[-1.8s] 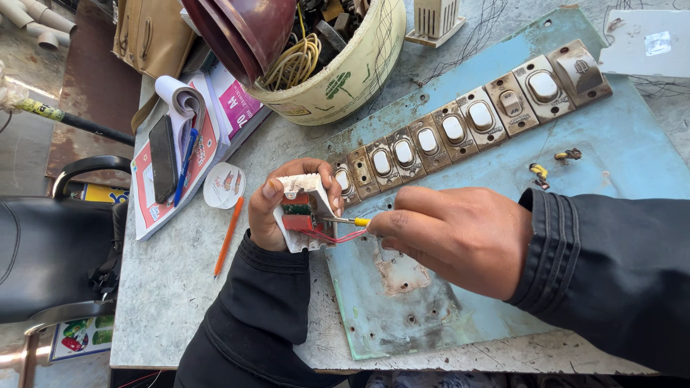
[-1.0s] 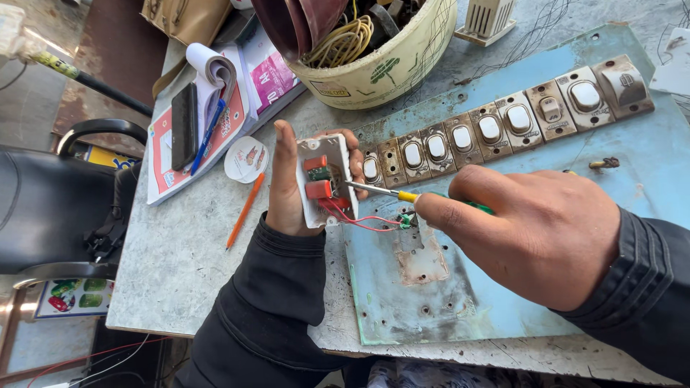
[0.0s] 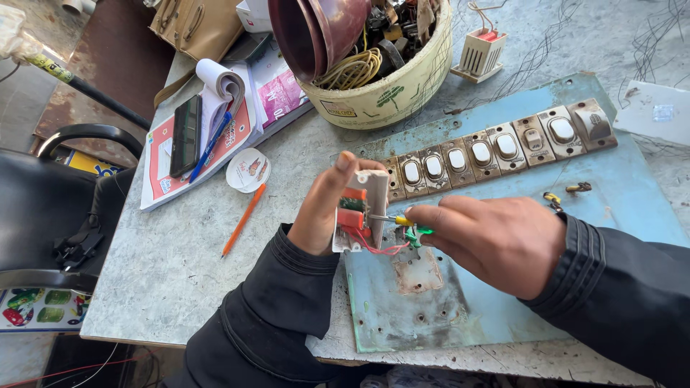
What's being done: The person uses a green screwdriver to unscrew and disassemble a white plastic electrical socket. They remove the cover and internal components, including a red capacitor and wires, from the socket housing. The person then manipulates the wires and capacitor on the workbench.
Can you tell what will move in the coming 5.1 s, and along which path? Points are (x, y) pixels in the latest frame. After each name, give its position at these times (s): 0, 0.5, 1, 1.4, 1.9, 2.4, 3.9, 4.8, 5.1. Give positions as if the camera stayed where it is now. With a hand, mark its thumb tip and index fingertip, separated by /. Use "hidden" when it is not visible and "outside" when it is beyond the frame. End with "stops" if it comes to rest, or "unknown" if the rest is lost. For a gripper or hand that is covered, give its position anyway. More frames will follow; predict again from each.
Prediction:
green-handled screwdriver: (408, 222) (410, 210) (411, 223) (423, 217) (428, 185) (432, 200) (427, 214) (429, 198) (426, 207)
white plastic socket housing: (361, 210) (355, 200) (370, 222) (366, 208) (356, 180) (355, 180) (378, 198) (366, 180) (371, 184)
circuit board with red capacitors and wires: (353, 212) (347, 202) (361, 221) (359, 207) (373, 319) stops
left hand: (338, 158)/(380, 174) (323, 145)/(372, 164) (374, 169)/(396, 194) (342, 150)/(378, 162) (304, 136)/(363, 139) (315, 145)/(360, 134) (359, 159)/(393, 159) (320, 140)/(381, 141) (321, 146)/(379, 136)
right hand: (439, 246)/(409, 213) (424, 228)/(406, 200) (431, 244)/(416, 218) (435, 236)/(420, 206) (433, 205)/(429, 176) (449, 223)/(426, 191) (450, 238)/(424, 208) (451, 221)/(424, 189) (449, 231)/(424, 197)

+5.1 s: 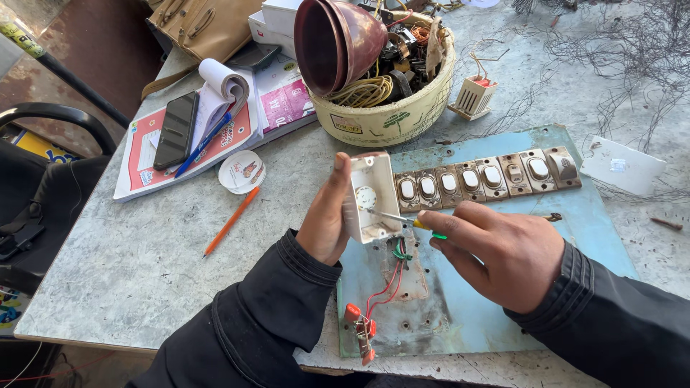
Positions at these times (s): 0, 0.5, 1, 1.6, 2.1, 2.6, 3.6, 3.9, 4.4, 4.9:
green-handled screwdriver: (423, 225) (450, 224) (482, 244) (460, 261) (448, 286) (449, 279) (448, 247) (442, 220) (431, 217) (425, 220)
white plastic socket housing: (373, 198) (411, 211) (423, 211) (410, 223) (400, 242) (401, 238) (392, 201) (372, 193) (375, 198) (381, 207)
left hand: (335, 157)/(383, 156) (373, 197)/(406, 161) (374, 203)/(403, 175) (367, 191)/(403, 192) (371, 187)/(394, 211) (377, 188)/(399, 209) (348, 186)/(391, 166) (329, 173)/(379, 155) (367, 191)/(373, 146) (365, 188)/(381, 156)
right hand: (442, 249)/(422, 215) (419, 280)/(444, 208) (446, 253)/(484, 219) (448, 263)/(464, 239) (444, 279)/(451, 261) (447, 271)/(451, 252) (430, 267)/(450, 213) (446, 242)/(438, 206) (450, 242)/(430, 212) (447, 246)/(424, 216)

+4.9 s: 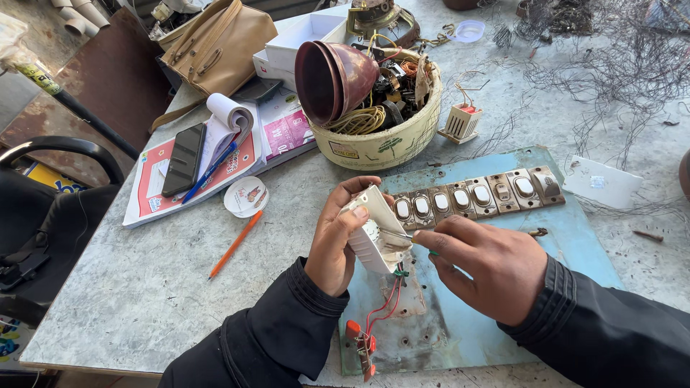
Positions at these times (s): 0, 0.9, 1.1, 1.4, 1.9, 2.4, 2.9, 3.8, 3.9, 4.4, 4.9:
green-handled screwdriver: (418, 241) (417, 259) (416, 265) (412, 261) (418, 260) (430, 235) (417, 247) (418, 257) stops
white plastic socket housing: (376, 230) (371, 249) (373, 247) (367, 237) (369, 242) (346, 227) (363, 236) (368, 249) stops
left hand: (360, 212)/(375, 182) (377, 213)/(387, 208) (364, 203)/(383, 205) (346, 191)/(372, 196) (367, 209)/(380, 204) (307, 180)/(346, 185) (350, 194)/(370, 196) (374, 216)/(386, 214) (374, 215)/(386, 214) (366, 212)/(382, 210) (360, 211)/(379, 206)
right hand: (440, 266)/(417, 238) (426, 279)/(412, 254) (423, 283)/(407, 258) (421, 281)/(406, 255) (421, 276)/(412, 252) (427, 256)/(426, 224) (434, 269)/(422, 247) (422, 274)/(419, 257) stops

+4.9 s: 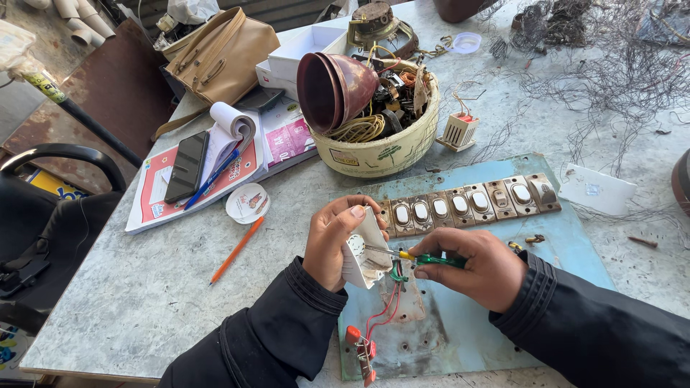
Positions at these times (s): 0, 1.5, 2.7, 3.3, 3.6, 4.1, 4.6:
green-handled screwdriver: (415, 258) (415, 270) (420, 273) (419, 263) (424, 262) (426, 269) (427, 270)
white plastic socket housing: (365, 247) (358, 254) (355, 262) (358, 267) (359, 267) stops
left hand: (358, 213)/(377, 209) (356, 215)/(379, 214) (344, 286)/(387, 233) (351, 260)/(392, 250) (353, 254)/(393, 254) (360, 273)/(397, 263) (358, 267)/(398, 259)
right hand: (419, 276)/(415, 255) (426, 289)/(410, 262) (428, 291)/(419, 265) (439, 276)/(404, 257) (452, 282)/(406, 261) (453, 289)/(410, 268) (444, 289)/(405, 261)

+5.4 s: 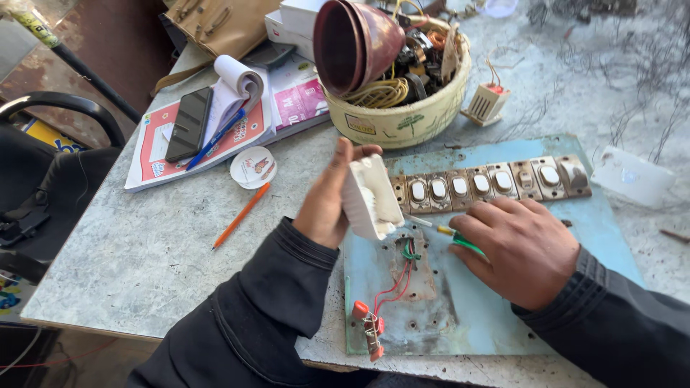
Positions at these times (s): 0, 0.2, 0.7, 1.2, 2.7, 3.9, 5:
green-handled screwdriver: (454, 235) (435, 236) stops
white plastic socket housing: (372, 198) (396, 207) (445, 189) (448, 194) (458, 241) (430, 238) (365, 132)
circuit board with red capacitors and wires: (369, 328) (369, 328) (369, 328) (369, 328) (369, 328) (369, 328) (481, 180)
left hand: (339, 141)/(380, 153) (369, 162)/(394, 162) (402, 233)/(396, 161) (415, 231)/(394, 181) (420, 254)/(402, 215) (395, 220)/(412, 216) (321, 136)/(372, 159)
right hand: (450, 254)/(449, 220) (426, 277)/(434, 185) (481, 212)/(468, 157) (460, 240)/(455, 162) (428, 263)/(470, 202) (430, 250)/(450, 214) (504, 175)/(497, 165)

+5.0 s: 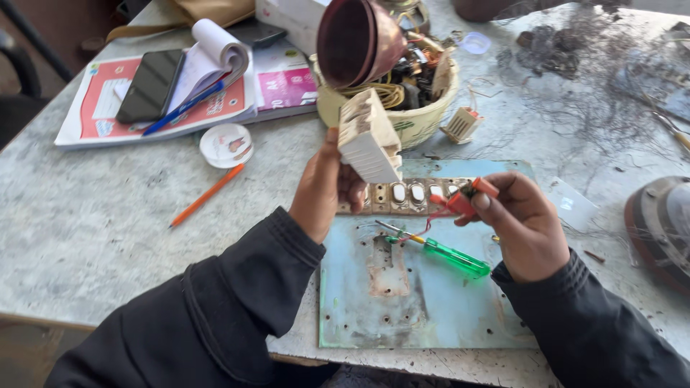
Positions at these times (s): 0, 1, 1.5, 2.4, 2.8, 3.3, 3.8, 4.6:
white plastic socket housing: (369, 138) (384, 145) (385, 146) (384, 150) (368, 135) hidden hidden hidden
circuit board with red capacitors and wires: (464, 200) (408, 252) (355, 265) (460, 157) (616, 98) (528, 128) (396, 232) (442, 185)
light blue panel with a row of switches: (431, 253) (431, 253) (431, 253) (475, 249) (505, 200) (487, 220) (497, 227) (493, 239)
left hand: (327, 133)/(368, 165) (354, 155)/(374, 164) (358, 154)/(376, 160) (355, 167)/(376, 136) (352, 147)/(339, 130) (416, 217)/(401, 184) (411, 215)/(403, 199) (381, 183)/(400, 171)
right hand: (485, 198)/(478, 189) (427, 258)/(417, 242) (404, 293)/(400, 255) (487, 197)/(478, 192) (612, 149)/(594, 162) (531, 168)/(522, 165) (413, 283)/(399, 276) (456, 229)/(456, 220)

